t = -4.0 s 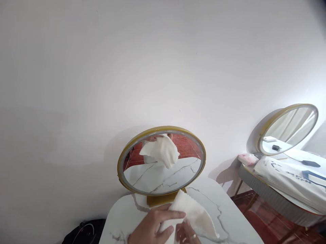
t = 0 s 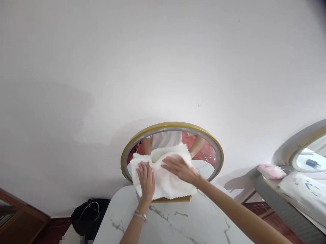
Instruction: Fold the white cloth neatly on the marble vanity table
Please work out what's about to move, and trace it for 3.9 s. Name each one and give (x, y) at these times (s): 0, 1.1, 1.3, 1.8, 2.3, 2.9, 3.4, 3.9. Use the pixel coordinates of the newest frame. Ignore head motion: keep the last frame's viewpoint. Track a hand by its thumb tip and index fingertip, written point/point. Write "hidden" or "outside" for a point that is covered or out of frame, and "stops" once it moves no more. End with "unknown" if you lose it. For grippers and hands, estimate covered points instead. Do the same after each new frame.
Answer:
white cloth with scalloped edges: (163, 176) (167, 195) (172, 168) (179, 178) (173, 192) (202, 153) (206, 164) (204, 180)
left hand: (151, 171)/(149, 162) (158, 188)/(154, 178) (163, 160)/(163, 151) (172, 166)/(171, 156) (168, 188)/(168, 178) (215, 140)/(225, 131) (223, 160)/(237, 155) (214, 174)/(230, 172)
right hand: (175, 166)/(163, 164) (174, 178)/(170, 172) (191, 161)/(176, 159) (186, 173)/(180, 165) unknown

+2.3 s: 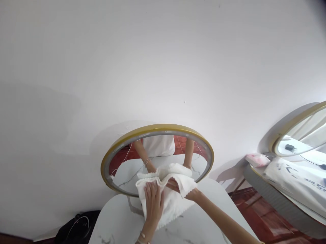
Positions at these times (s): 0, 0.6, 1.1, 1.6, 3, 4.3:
white cloth with scalloped edges: (166, 197) (191, 154) (197, 163) (197, 180) outside outside
left hand: (160, 193)/(160, 182) (203, 139)/(213, 129) (213, 158)/(226, 152) (206, 173)/(221, 169) (160, 235)/(159, 212) outside

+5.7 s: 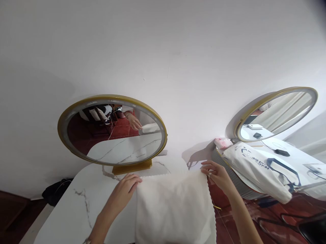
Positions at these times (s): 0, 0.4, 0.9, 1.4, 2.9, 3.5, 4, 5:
white cloth with scalloped edges: (175, 209) (170, 197) (167, 191) (166, 182) (168, 189) (171, 179) (170, 181) (166, 200)
left hand: (138, 182)/(143, 185) (147, 171)/(149, 166) (153, 179)/(152, 168) (159, 161)/(156, 159) (162, 202)/(163, 188) (165, 184)/(165, 172) (166, 187)/(166, 175) (157, 176)/(154, 166)
right hand: (202, 170)/(201, 165) (183, 159)/(183, 158) (171, 178)/(169, 170) (166, 164)/(166, 156) (175, 197)/(178, 183) (176, 182)/(178, 171) (177, 187)/(179, 175) (175, 201)/(178, 188)

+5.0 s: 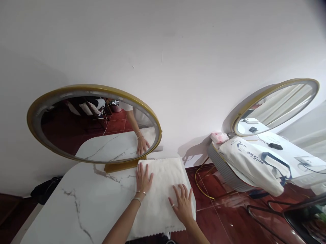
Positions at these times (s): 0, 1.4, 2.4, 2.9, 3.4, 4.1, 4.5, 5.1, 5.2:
white cloth with scalloped edges: (160, 197) (143, 199) (124, 206) (129, 204) (89, 215) (87, 193) (74, 213) (84, 194) (79, 203)
left hand: (151, 173)/(148, 163) (150, 177)/(153, 167) (136, 182)/(143, 172) (128, 209)/(129, 193) (88, 218)/(90, 201) (91, 170)/(92, 162) (81, 190)/(82, 178) (70, 193)/(77, 182) (59, 208)/(64, 195)
right hand: (170, 197)/(172, 184) (149, 212)/(147, 199) (118, 234)/(122, 210) (140, 188)/(147, 175) (106, 187)/(106, 175) unknown

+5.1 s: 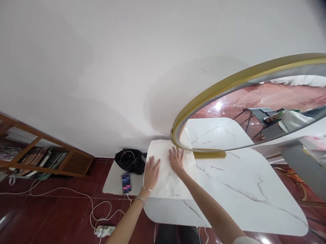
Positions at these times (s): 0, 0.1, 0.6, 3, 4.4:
white cloth with scalloped edges: (168, 171) (168, 177) (182, 201) (249, 184) (279, 119)
left hand: (157, 167)/(160, 159) (154, 178)/(155, 168) (169, 208)/(169, 195) (277, 179)/(312, 175) (321, 64)/(320, 63)
right hand: (170, 156)/(169, 150) (167, 164)/(164, 160) (180, 225)/(178, 205) (244, 183)/(231, 174) (304, 79)/outside

